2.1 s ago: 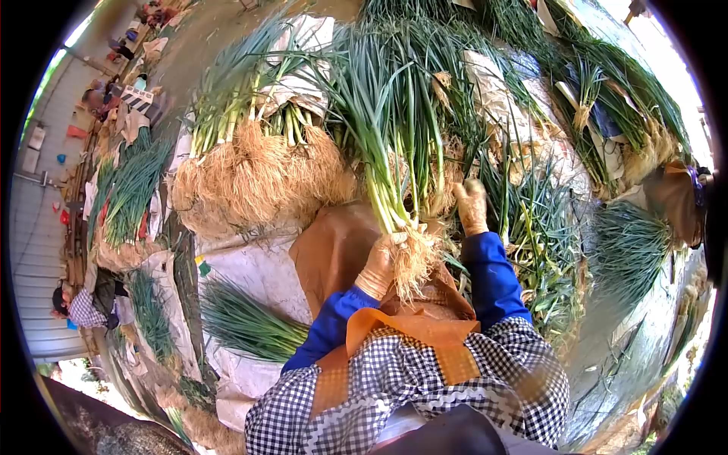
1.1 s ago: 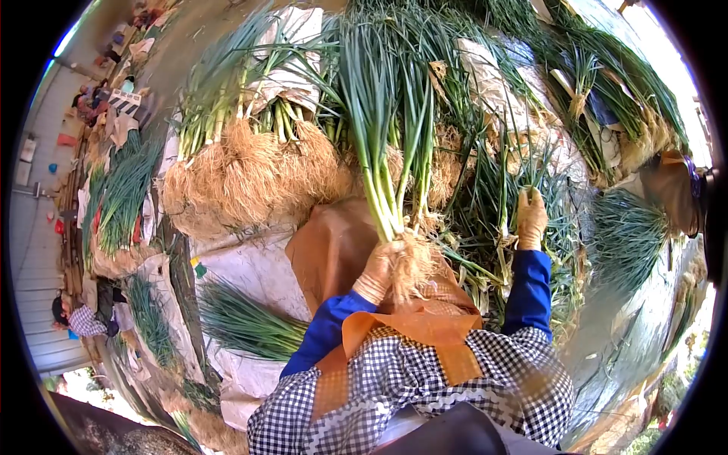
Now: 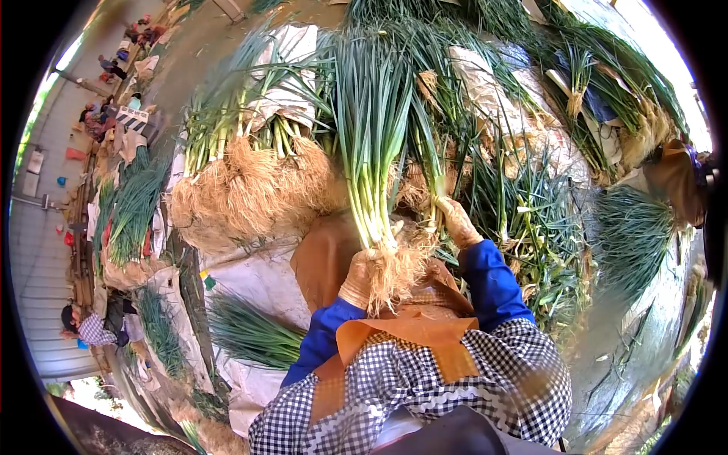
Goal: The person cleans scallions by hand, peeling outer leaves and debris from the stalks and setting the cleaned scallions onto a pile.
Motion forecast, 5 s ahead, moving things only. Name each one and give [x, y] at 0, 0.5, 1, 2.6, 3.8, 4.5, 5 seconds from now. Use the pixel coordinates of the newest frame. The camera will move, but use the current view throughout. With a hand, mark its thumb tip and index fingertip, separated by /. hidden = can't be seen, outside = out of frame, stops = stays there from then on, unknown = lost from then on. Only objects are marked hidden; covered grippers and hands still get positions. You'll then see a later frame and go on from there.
large bunch of scallions: [371, 171] [384, 174] [385, 172] [355, 179] [390, 174] [163, 257] [101, 363]
small bunch of scallions: hidden hidden hidden hidden hidden [383, 133] [359, 136]
left hand: [385, 249]/[398, 234] [400, 246]/[408, 240] [400, 245]/[406, 240] [374, 239]/[392, 232] [393, 228]/[408, 227] [94, 354]/[87, 337] [110, 427]/[102, 419]
right hand: [433, 198]/[422, 206] [505, 223]/[510, 220] [418, 223]/[426, 231] [400, 217]/[404, 210] [449, 212]/[448, 202] [381, 189]/[372, 181] [393, 200]/[389, 192]

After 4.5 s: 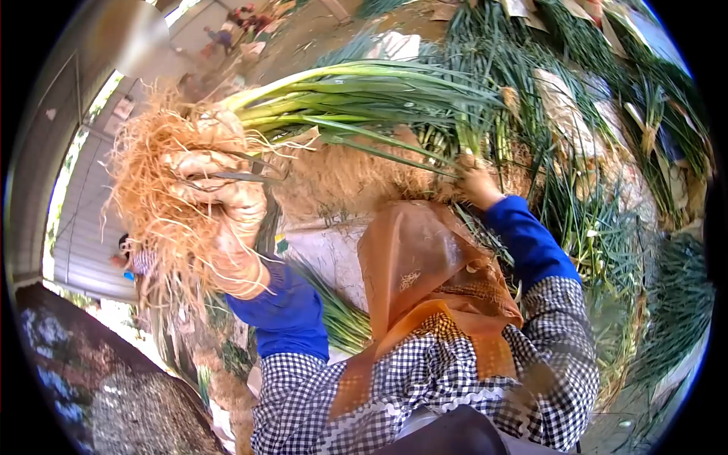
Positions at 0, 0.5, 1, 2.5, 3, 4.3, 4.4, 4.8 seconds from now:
large bunch of scallions: [290, 108] [152, 238] [252, 312] [316, 310] stops
small bunch of scallions: [469, 131] [448, 132] [460, 132] [478, 153] [476, 155] [467, 161] [468, 156] [461, 148]
left hand: [176, 176]/[185, 153] [126, 308]/[122, 297] [257, 320]/[261, 315] [490, 224]/[492, 218] [486, 220]/[493, 222] [463, 209]/[475, 212] [467, 208]/[479, 211] [465, 211]/[463, 208]
right hand: [461, 181]/[455, 173] [471, 196]/[468, 188] [474, 201]/[478, 197] [484, 188]/[481, 187] [497, 181]/[507, 192] [558, 212]/[555, 227] [560, 234]/[571, 239] [471, 172]/[468, 176]

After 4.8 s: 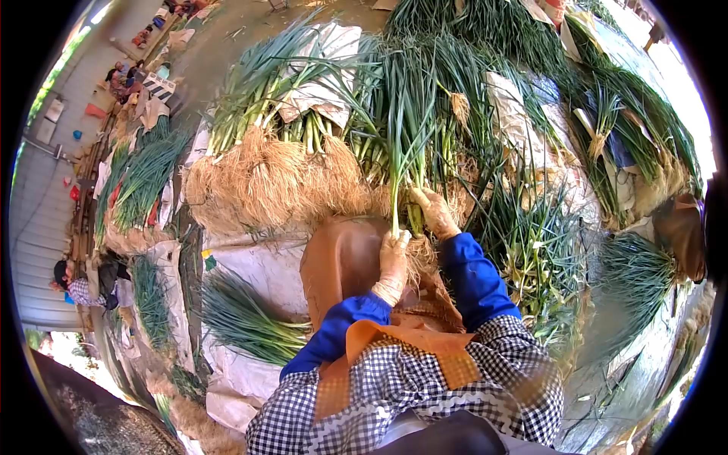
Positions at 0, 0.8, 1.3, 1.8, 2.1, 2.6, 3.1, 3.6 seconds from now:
small bunch of scallions: [404, 165] [403, 157] [388, 163] [392, 148] [383, 161] [389, 152] [391, 163] [395, 162]
left hand: [407, 234]/[405, 230] [416, 235]/[407, 234] [398, 229]/[401, 220] [399, 226]/[388, 209] [381, 224]/[383, 212] [398, 226]/[392, 224] [396, 228]/[390, 219] [401, 231]/[393, 225]
right hand: [414, 191]/[409, 194] [403, 182]/[409, 174] [503, 263]/[514, 260] [397, 189]/[399, 184] [393, 260]/[394, 260] [392, 195]/[391, 182] [479, 269]/[483, 263] [398, 226]/[406, 235]

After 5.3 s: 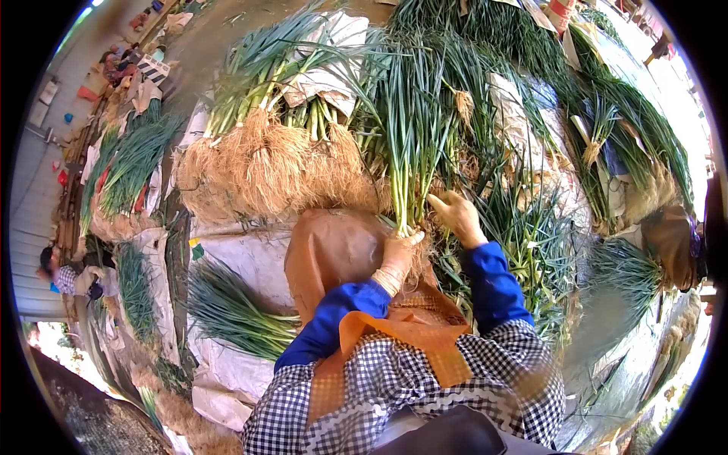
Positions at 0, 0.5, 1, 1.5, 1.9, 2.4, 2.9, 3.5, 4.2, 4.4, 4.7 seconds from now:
left hand: [418, 234]/[416, 228] [408, 223]/[412, 219] [414, 228]/[413, 217] [407, 224]/[416, 219] [403, 226]/[408, 222] [400, 228]/[406, 224] [404, 225]/[409, 220] [421, 233]/[423, 231] [405, 226]/[407, 229] [411, 229]/[413, 232] [429, 245]/[428, 239]
right hand: [434, 203]/[443, 206] [451, 213]/[445, 224] [414, 209]/[419, 204] [477, 245]/[485, 247] [427, 234]/[426, 237] [408, 193]/[400, 202] [471, 268]/[484, 271] [428, 193]/[424, 200] [512, 247]/[506, 263] [466, 239]/[463, 247] [437, 196]/[436, 194]

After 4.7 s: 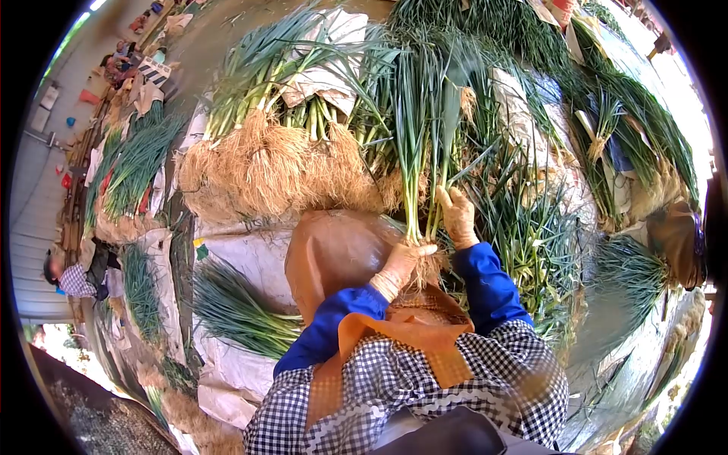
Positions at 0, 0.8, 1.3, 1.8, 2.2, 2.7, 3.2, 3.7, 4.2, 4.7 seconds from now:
small bunch of scallions: [417, 165] [402, 159] [404, 162] [403, 159] [404, 157] [403, 164] [405, 162] [404, 159] [398, 158] [394, 149]
left hand: [431, 245]/[430, 238] [401, 228]/[411, 228] [396, 224]/[407, 228] [394, 224]/[400, 227] [407, 226]/[413, 227] [407, 224]/[416, 225] [411, 229]/[417, 226] [416, 229]/[415, 220] [405, 227]/[411, 222] [380, 217]/[393, 213]
right hand: [440, 194]/[438, 193] [415, 195]/[413, 204] [437, 211]/[438, 209] [443, 249]/[442, 253] [408, 191]/[408, 194] [440, 218]/[440, 226] [413, 193]/[418, 195] [436, 224]/[451, 225] [451, 244]/[456, 235] [436, 242]/[434, 238]

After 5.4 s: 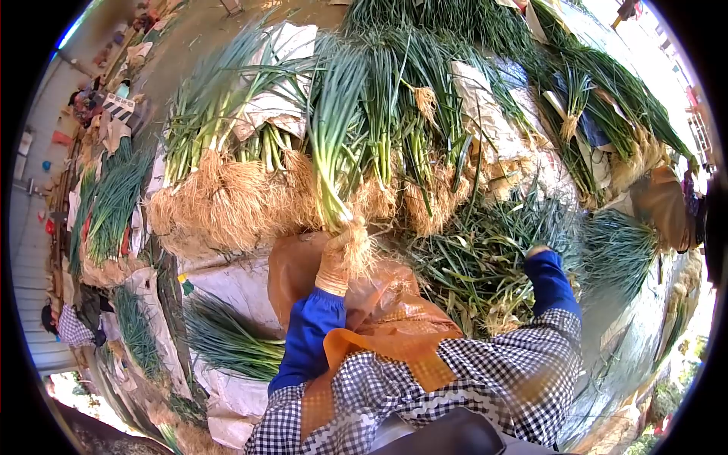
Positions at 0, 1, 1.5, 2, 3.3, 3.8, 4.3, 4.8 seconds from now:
small bunch of scallions: [329, 159] [371, 188] [366, 187] [367, 186] [375, 194] [372, 190] [368, 195] [373, 192]
left hand: [350, 234]/[360, 218] [395, 261]/[402, 253] [384, 256]/[394, 249] [380, 256]/[397, 247] [417, 279]/[419, 266] [413, 273]/[414, 262] [410, 267]/[412, 262] [401, 270]/[407, 262]
right hand: [522, 253]/[528, 251] [438, 241]/[437, 245] [398, 230]/[397, 220] [435, 212]/[423, 224] [415, 197]/[425, 191] [416, 201]/[421, 200] [454, 256]/[450, 261] [431, 216]/[414, 221]

